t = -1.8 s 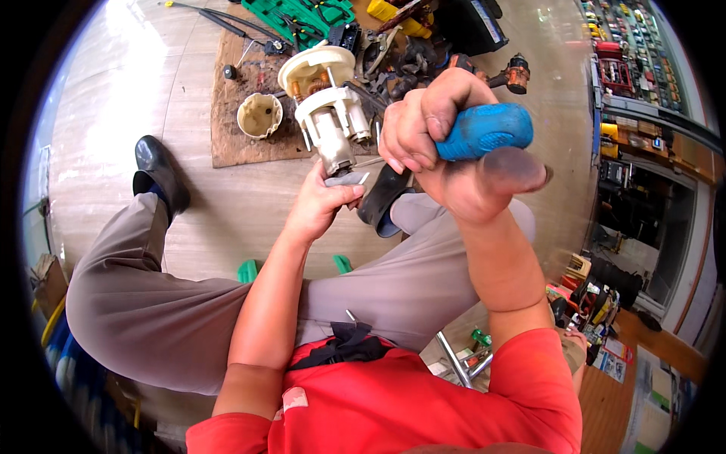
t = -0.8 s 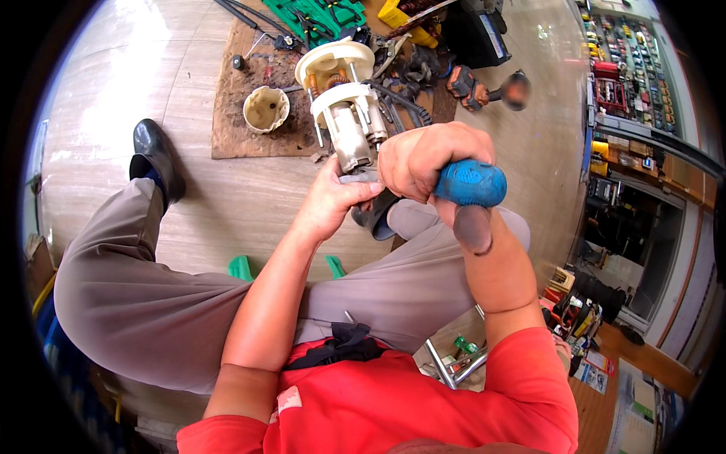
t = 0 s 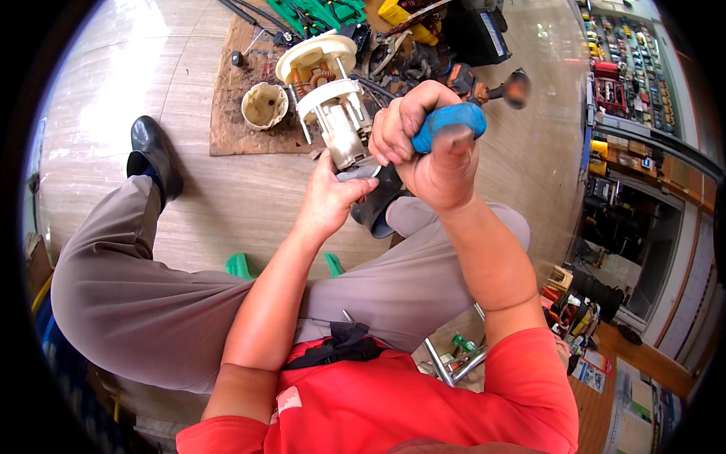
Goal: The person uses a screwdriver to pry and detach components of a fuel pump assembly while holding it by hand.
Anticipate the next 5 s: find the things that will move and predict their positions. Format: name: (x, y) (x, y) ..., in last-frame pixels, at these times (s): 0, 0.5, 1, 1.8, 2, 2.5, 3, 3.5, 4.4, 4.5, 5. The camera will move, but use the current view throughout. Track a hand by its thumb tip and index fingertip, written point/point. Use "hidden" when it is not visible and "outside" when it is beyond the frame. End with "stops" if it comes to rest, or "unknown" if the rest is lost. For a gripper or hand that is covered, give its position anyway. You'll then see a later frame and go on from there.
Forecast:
white fuel pump assembly: (331, 102) (310, 95) (316, 93) (307, 91) (309, 91) (308, 89) (311, 89) (316, 96) (319, 97) (321, 100) (324, 103)
blue-handled screwdriver: (433, 132) (445, 132) (449, 134) (454, 155) (437, 182) (460, 199) (446, 208) (429, 135) (437, 112) (434, 107) (435, 101)
left hand: (373, 180)/(357, 153) (373, 169)/(350, 142) (373, 167)/(352, 143) (370, 166)/(337, 138) (373, 167)/(340, 136) (371, 165)/(336, 138) (371, 166)/(343, 136) (367, 171)/(341, 141) (357, 169)/(354, 137) (357, 170)/(355, 138) (358, 169)/(356, 142)
right hand: (467, 144)/(410, 127) (491, 153)/(425, 129) (485, 139)/(441, 126) (475, 185)/(448, 145) (422, 227)/(415, 183) (492, 294)/(431, 203) (437, 291)/(409, 211) (441, 128)/(422, 120) (481, 73)/(442, 93) (479, 61)/(440, 84) (473, 47)/(441, 75)

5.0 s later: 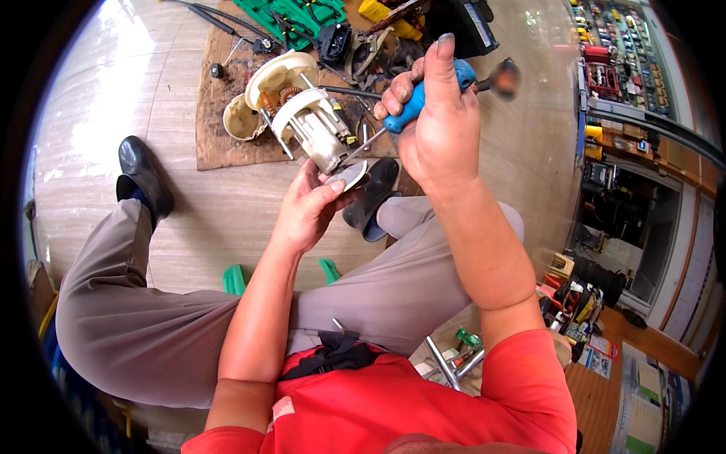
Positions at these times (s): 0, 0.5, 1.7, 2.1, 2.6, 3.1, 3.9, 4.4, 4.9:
white fuel pump assembly: (302, 113) (305, 108) (274, 135) (270, 137) (270, 129) (277, 114) (251, 125) (238, 136) (263, 128)
blue-handled screwdriver: (412, 107) (487, 155) (346, 199) (333, 194) (337, 189) (350, 187) (326, 236) (311, 267) (342, 219)
left hand: (340, 180)/(339, 150) (325, 185)/(338, 145) (276, 146)/(308, 133) (269, 144)/(301, 136) (264, 142)/(297, 126) (272, 138)/(302, 116) (228, 152)/(295, 130) (230, 192)/(296, 161) (247, 161)/(303, 125)
right hand: (449, 44)/(417, 76) (502, 177)/(477, 133) (326, 204)/(332, 168) (316, 199)/(325, 171) (316, 194)/(326, 157) (336, 179)/(340, 156) (304, 224)/(304, 206) (293, 251)/(288, 241) (325, 181)/(321, 189)

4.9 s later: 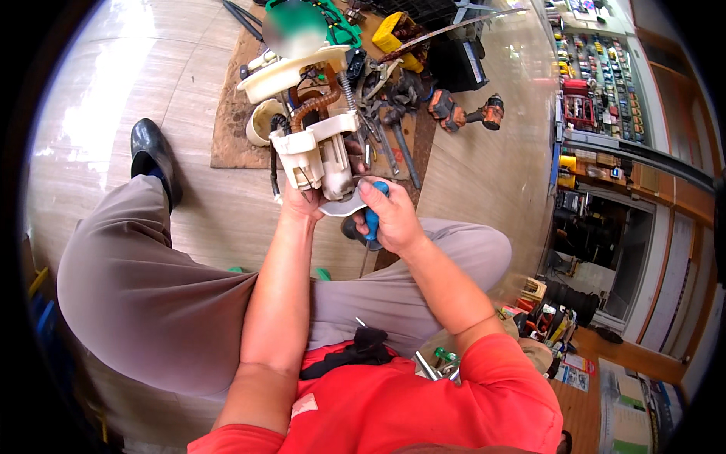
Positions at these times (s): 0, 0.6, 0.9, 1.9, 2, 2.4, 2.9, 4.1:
white fuel pump assembly: (313, 129) (330, 112) (316, 112) (311, 120) (311, 119) (314, 118) (312, 116) (326, 111)
blue-handled screwdriver: (373, 216) (377, 202) (385, 186) (377, 204) (377, 202) (367, 198) (366, 196) (476, 197)
left hand: (298, 154)/(344, 134) (297, 138)/(323, 117) (347, 144)/(331, 116) (336, 145)/(326, 120) (338, 146)/(325, 121) (329, 137)/(324, 119) (332, 136)/(322, 120) (346, 149)/(351, 126)
right hand: (365, 181)/(353, 190) (368, 172)/(365, 165) (355, 182)/(367, 166) (368, 160)/(362, 171) (364, 163)/(360, 171) (356, 171)/(348, 156) (359, 167)/(348, 154) (567, 232)/(506, 202)

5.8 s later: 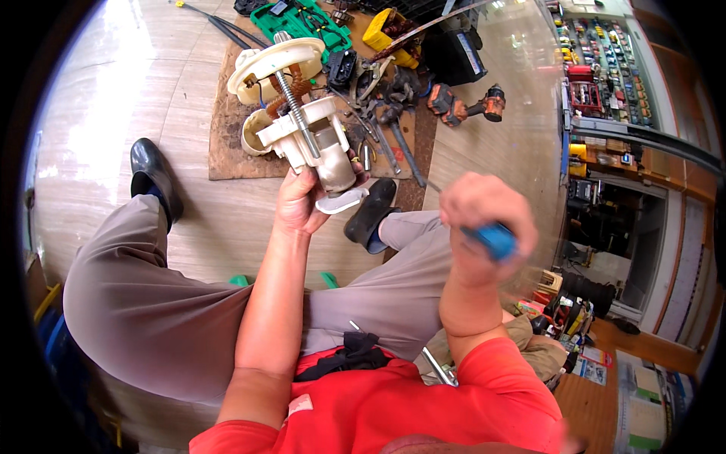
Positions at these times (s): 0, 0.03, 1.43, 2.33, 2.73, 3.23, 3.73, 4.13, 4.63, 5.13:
white fuel pump assembly: (299, 119) (297, 119) (295, 131) (297, 133) (298, 137) (296, 135) (294, 134) (294, 133) (290, 131) (296, 134)
blue-handled screwdriver: (490, 237) (463, 216) (354, 208) (347, 234) (334, 242) (330, 250) (331, 248) (328, 247) (335, 237) (355, 225)
left hand: (297, 170)/(338, 143) (298, 170)/(335, 141) (291, 139)/(321, 132) (268, 150)/(330, 127) (261, 160)/(325, 131) (255, 160)/(324, 129) stops
right hand: (448, 236)/(461, 213) (416, 210)/(437, 191) (328, 204)/(349, 178) (322, 227)/(335, 205) (315, 234)/(320, 212) (312, 241)/(314, 217) (313, 241)/(313, 214) (308, 242)/(307, 214) (311, 239)/(311, 209) (324, 235)/(333, 206)

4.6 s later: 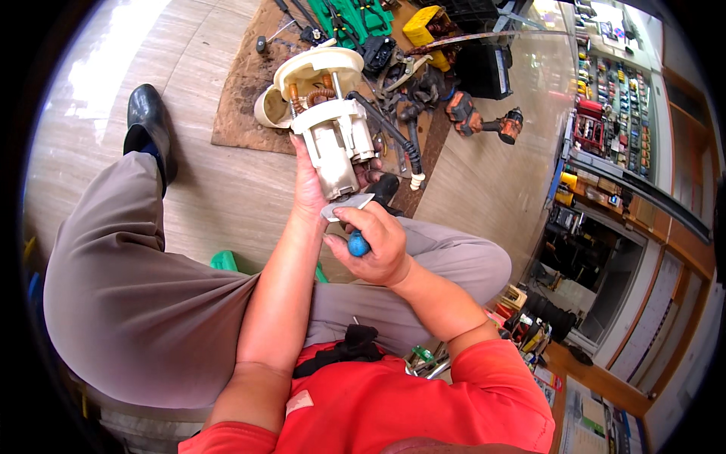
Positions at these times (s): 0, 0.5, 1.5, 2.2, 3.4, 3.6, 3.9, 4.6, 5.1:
white fuel pump assembly: (329, 118) (332, 121) (333, 120) (336, 118) (312, 119) (306, 117) (301, 117) (309, 110) (339, 111)
blue-handled screwdriver: (358, 244) (385, 238) (376, 215) (376, 206) (368, 186) (363, 181) (357, 178) (370, 177) (371, 190)
left hand: (280, 137)/(357, 121) (277, 137)/(359, 121) (278, 137)/(357, 120) (300, 131)/(357, 120) (293, 126)/(322, 124) (285, 129)/(319, 126) (280, 128)/(315, 129) (303, 117)/(324, 119) (335, 133)/(341, 129)
right hand: (329, 239)/(341, 212) (350, 242)/(367, 214) (338, 227)/(365, 188) (348, 204)/(356, 177) (342, 187)/(353, 170) (336, 185)/(346, 170) (332, 180)/(342, 163) (342, 182)/(355, 157) (350, 168)/(356, 165)

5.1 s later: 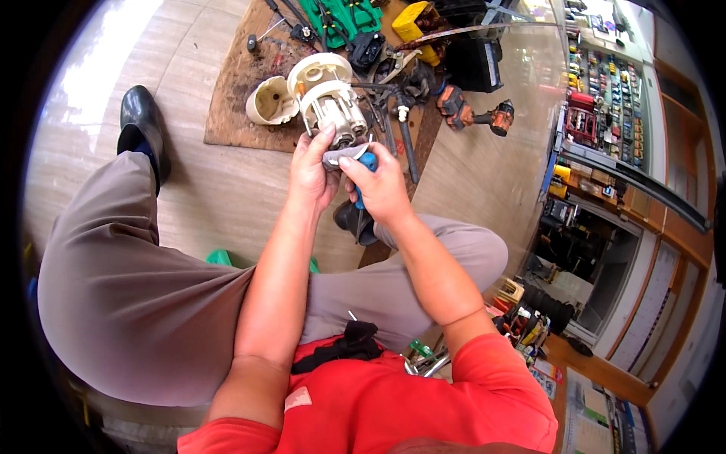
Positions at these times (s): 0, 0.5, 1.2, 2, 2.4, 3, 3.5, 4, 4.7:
white fuel pump assembly: (329, 104) (333, 92) (336, 91) (350, 82) (380, 101) (384, 115) stops
blue-handled screwdriver: (363, 182) (366, 168) (380, 164) (433, 158) (485, 157) (472, 153) stops
left hand: (326, 125)/(332, 122) (319, 124)/(334, 114) (327, 125)/(328, 110) (364, 163)/(354, 110) (377, 178)/(373, 128) (376, 180)/(375, 138) (373, 178)/(373, 137) (367, 179)/(370, 139) (374, 191)/(370, 135)
right hand: (342, 160)/(348, 157) (334, 170)/(354, 155) (354, 162)/(363, 159) (414, 151)/(415, 140) (543, 148)/(525, 139) (525, 140)/(506, 138) (528, 144)/(505, 140) (529, 144)/(502, 140) (524, 133)/(498, 136)

